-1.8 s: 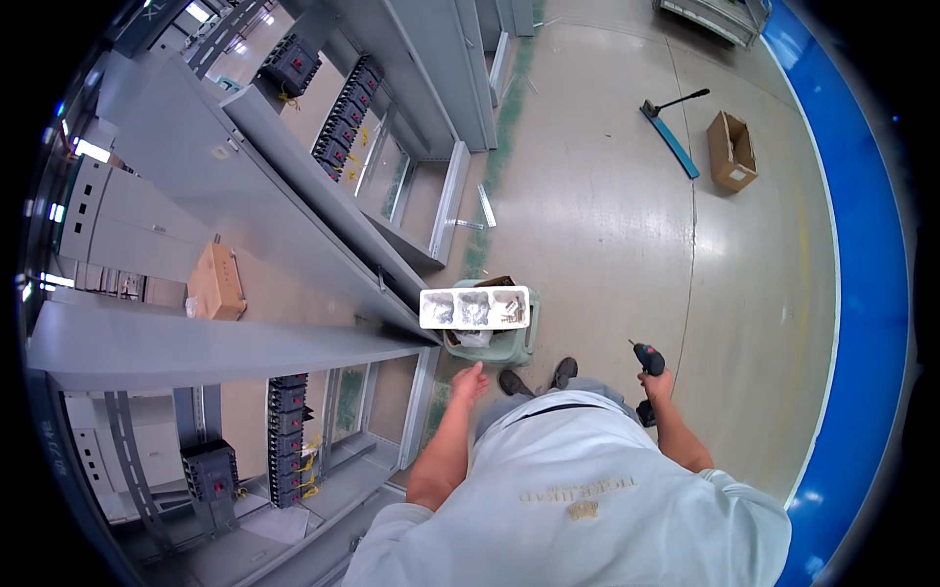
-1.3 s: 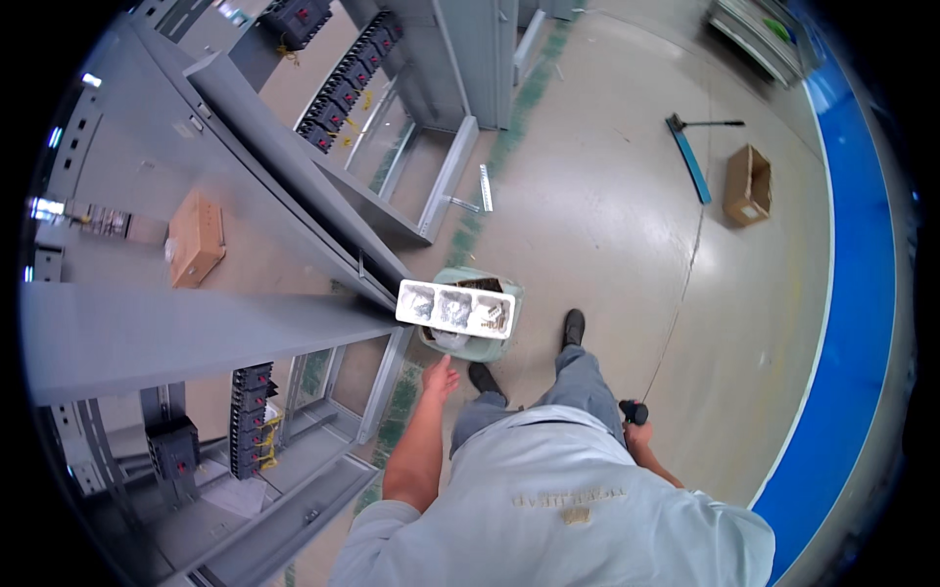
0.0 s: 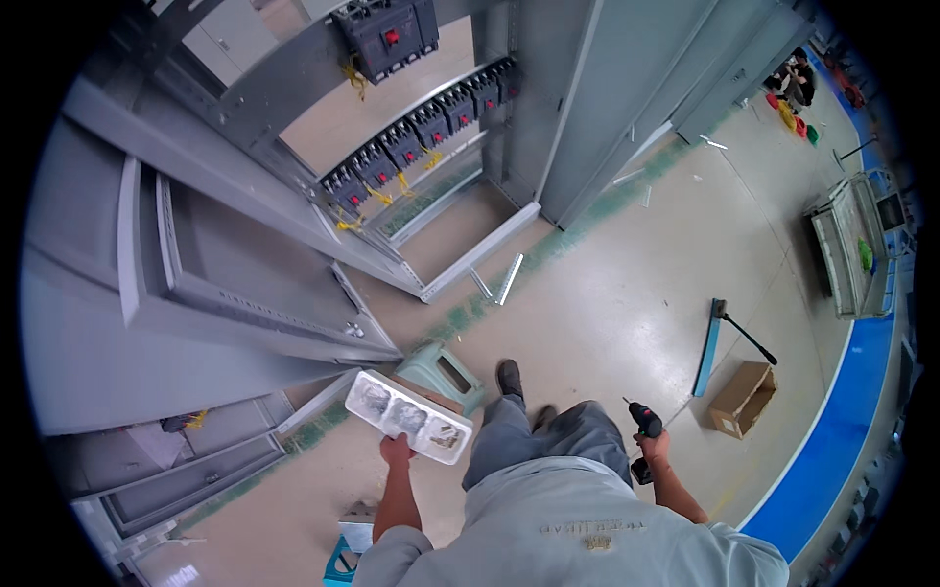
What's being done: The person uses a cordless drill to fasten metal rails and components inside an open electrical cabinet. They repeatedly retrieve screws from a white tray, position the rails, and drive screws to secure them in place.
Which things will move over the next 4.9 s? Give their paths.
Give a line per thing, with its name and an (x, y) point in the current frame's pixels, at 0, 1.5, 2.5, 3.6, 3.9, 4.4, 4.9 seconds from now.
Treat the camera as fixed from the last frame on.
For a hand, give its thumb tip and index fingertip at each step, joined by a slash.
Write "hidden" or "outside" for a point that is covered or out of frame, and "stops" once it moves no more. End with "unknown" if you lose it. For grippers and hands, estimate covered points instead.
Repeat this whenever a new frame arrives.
blue and black cordless drill: (646, 424) (662, 331) (651, 334) (650, 312) (620, 302) (597, 314) (596, 304)
white three-compartment screw tray: (408, 417) (430, 101) (463, 82) (451, 78) stops
left hand: (403, 434)/(400, 430) (436, 106)/(445, 121) (472, 87)/(480, 96) (497, 199)/(494, 212) (492, 309)/(486, 316) (486, 302)/(475, 309) (484, 309)/(475, 315)
right hand: (635, 437)/(639, 433) (658, 343)/(660, 340) (643, 348)/(648, 344) (642, 324)/(647, 319) (615, 311)/(618, 300) (588, 320)/(590, 318) (586, 311)/(587, 308)

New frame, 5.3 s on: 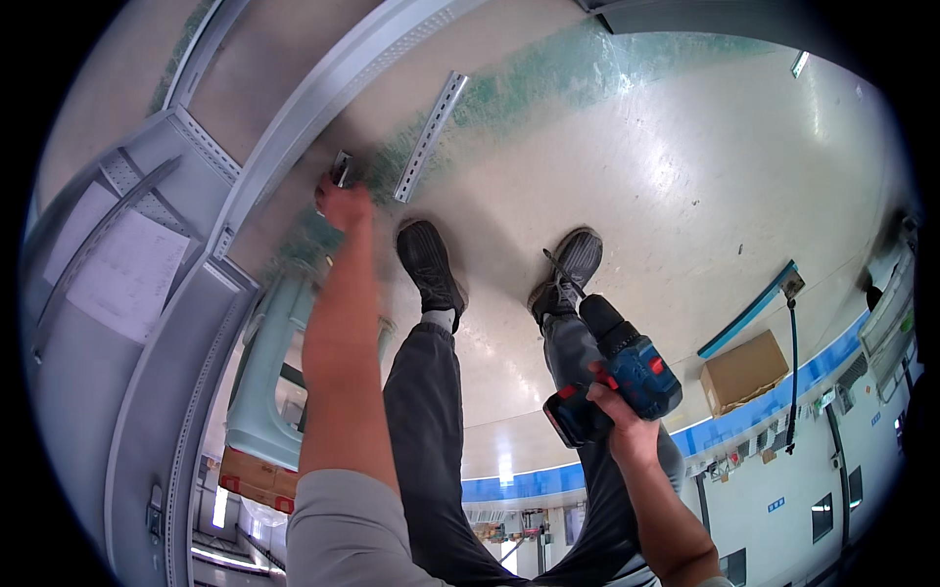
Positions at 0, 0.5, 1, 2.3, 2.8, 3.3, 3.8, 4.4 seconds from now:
blue and black cordless drill: (632, 371) (636, 370) (644, 369) (659, 427) (809, 488) (821, 515) hidden hidden
short slotted metal rail: (341, 170) (339, 165) (461, 88) (348, 369) hidden hidden hidden hidden
left hand: (350, 184)/(329, 178) (360, 177)/(344, 170) (454, 110)/(451, 75) (372, 321)/(345, 298) unknown
right hand: (595, 390)/(604, 366) (599, 390)/(607, 364) (607, 390)/(615, 363) (634, 432)/(641, 426) (776, 504)/(781, 500) (793, 529)/(799, 523) outside unknown

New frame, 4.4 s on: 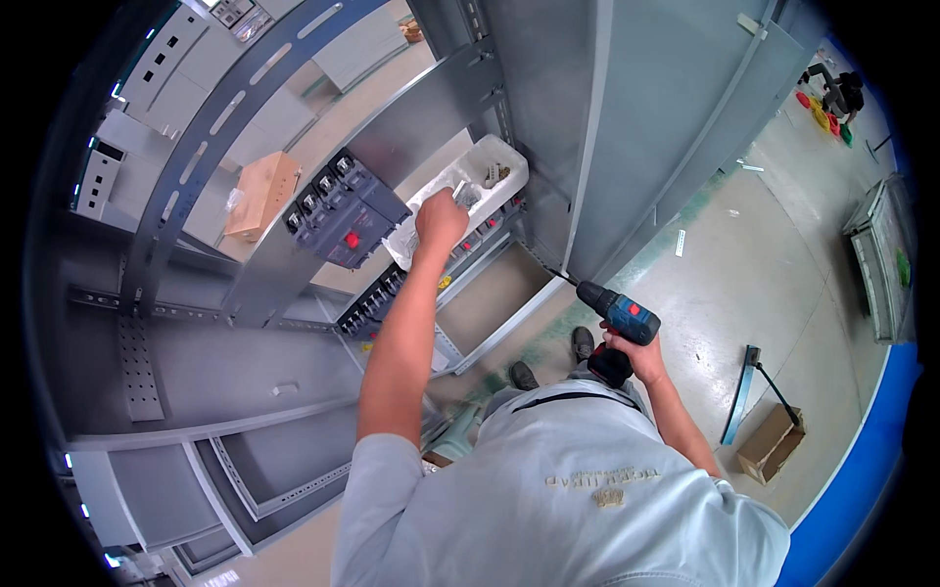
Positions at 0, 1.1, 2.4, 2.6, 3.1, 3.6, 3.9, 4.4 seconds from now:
blue and black cordless drill: (624, 318) (498, 188) (529, 275) (518, 299) (505, 314) (515, 320) (489, 341) (441, 344)
short slotted metal rail: (461, 192) (443, 322) (437, 293) (417, 315) (412, 364) (348, 336) (310, 298) (300, 273)
left hand: (460, 207)/(453, 202) (458, 312)/(460, 317) (413, 263)/(422, 259) (398, 285)/(408, 281) (364, 340)/(402, 323) (325, 329)/(329, 326) (290, 301)/(296, 301) (281, 292)/(291, 289)
right hand: (609, 338)/(610, 323) (495, 215)/(501, 207) (517, 305)/(517, 286) (506, 329)/(504, 311) (491, 347)/(482, 325) (501, 353)/(490, 328) (470, 371)/(463, 346) (426, 374)/(422, 352)

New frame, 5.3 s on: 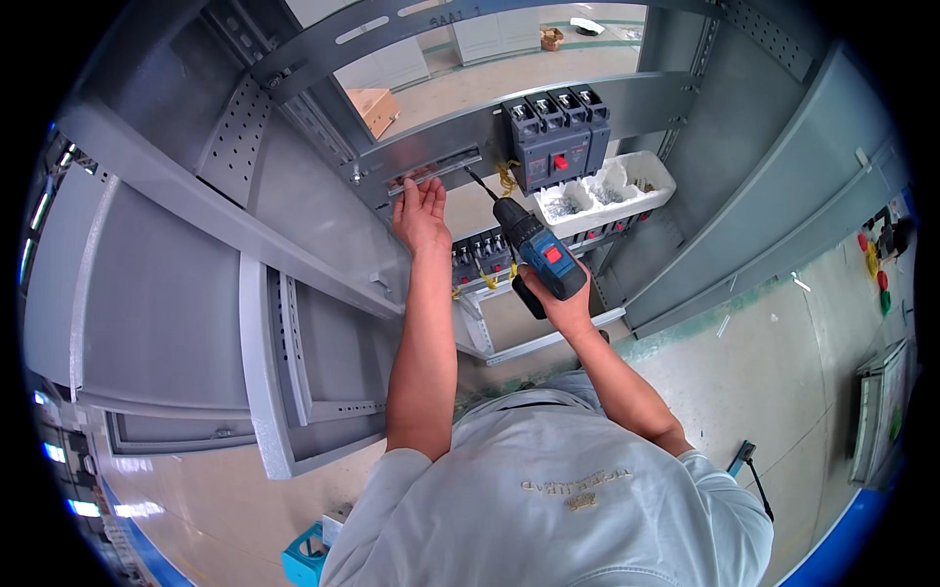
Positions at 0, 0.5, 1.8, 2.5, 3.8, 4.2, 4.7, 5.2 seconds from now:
blue and black cordless drill: (543, 255) (538, 253) (503, 260) (506, 259) (503, 262) (504, 259) (506, 256) (523, 275)
short slotted metal rail: (433, 170) (429, 171) (431, 172) (433, 172) (433, 175) (432, 172) (433, 171) (442, 187)
right hand: (522, 275)/(535, 241) (517, 272)/(532, 236) (508, 264)/(514, 227) (502, 268)/(515, 226) (505, 271)/(516, 225) (508, 269)/(518, 222) (508, 265)/(518, 220) (522, 278)/(529, 234)

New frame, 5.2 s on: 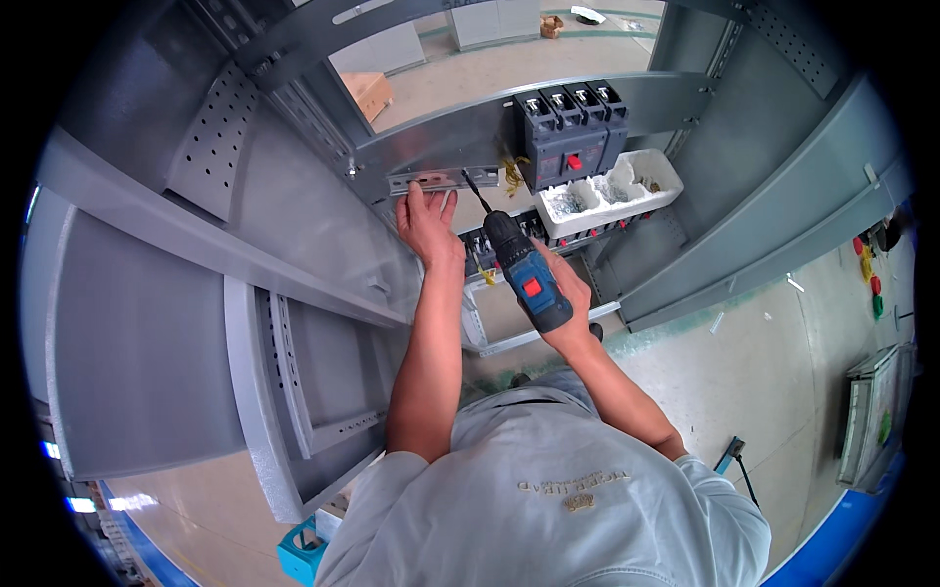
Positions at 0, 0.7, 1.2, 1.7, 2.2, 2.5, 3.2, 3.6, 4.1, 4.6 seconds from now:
blue and black cordless drill: (530, 279) (569, 300) (583, 308) (601, 305) (605, 296) (601, 291) (600, 294) (579, 279) (571, 272) (557, 263)
short slotted metal rail: (444, 181) (482, 243) (476, 248) (473, 250) (473, 250) (484, 248) (451, 193) (444, 182) (435, 163) (439, 162)
left hand: (413, 183)/(419, 186) (454, 209)/(475, 208) (460, 217)/(468, 215) (474, 225)/(479, 227) (485, 230)/(489, 231) (474, 217)/(486, 216) (411, 197)/(424, 205) (412, 193)/(422, 194) (409, 175)/(408, 181) (414, 172)/(414, 174)
right hand: (528, 282)/(537, 236) (546, 321)/(556, 283) (559, 332)/(565, 300) (578, 332)/(578, 314) (594, 320)/(584, 305) (585, 313)/(572, 302) (572, 316)/(569, 293) (550, 301)/(553, 284) (542, 293)/(546, 275) (529, 280)/(536, 268)

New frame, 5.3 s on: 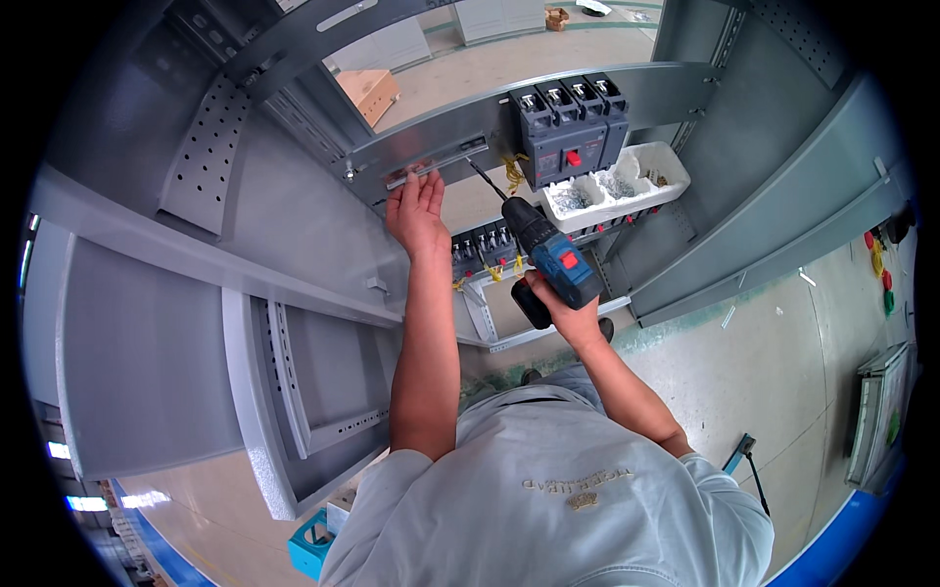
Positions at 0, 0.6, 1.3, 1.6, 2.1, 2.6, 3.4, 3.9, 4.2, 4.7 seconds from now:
blue and black cordless drill: (557, 260) (551, 258) (543, 254) (542, 253) (520, 262) (512, 265) (509, 263) (505, 260) stops
right hand: (529, 279)/(539, 258) (525, 278)/(540, 242) (520, 275)/(537, 233) (519, 274)/(535, 232) (515, 270)/(528, 225) (511, 271)/(526, 224) (507, 270)/(523, 222) stops

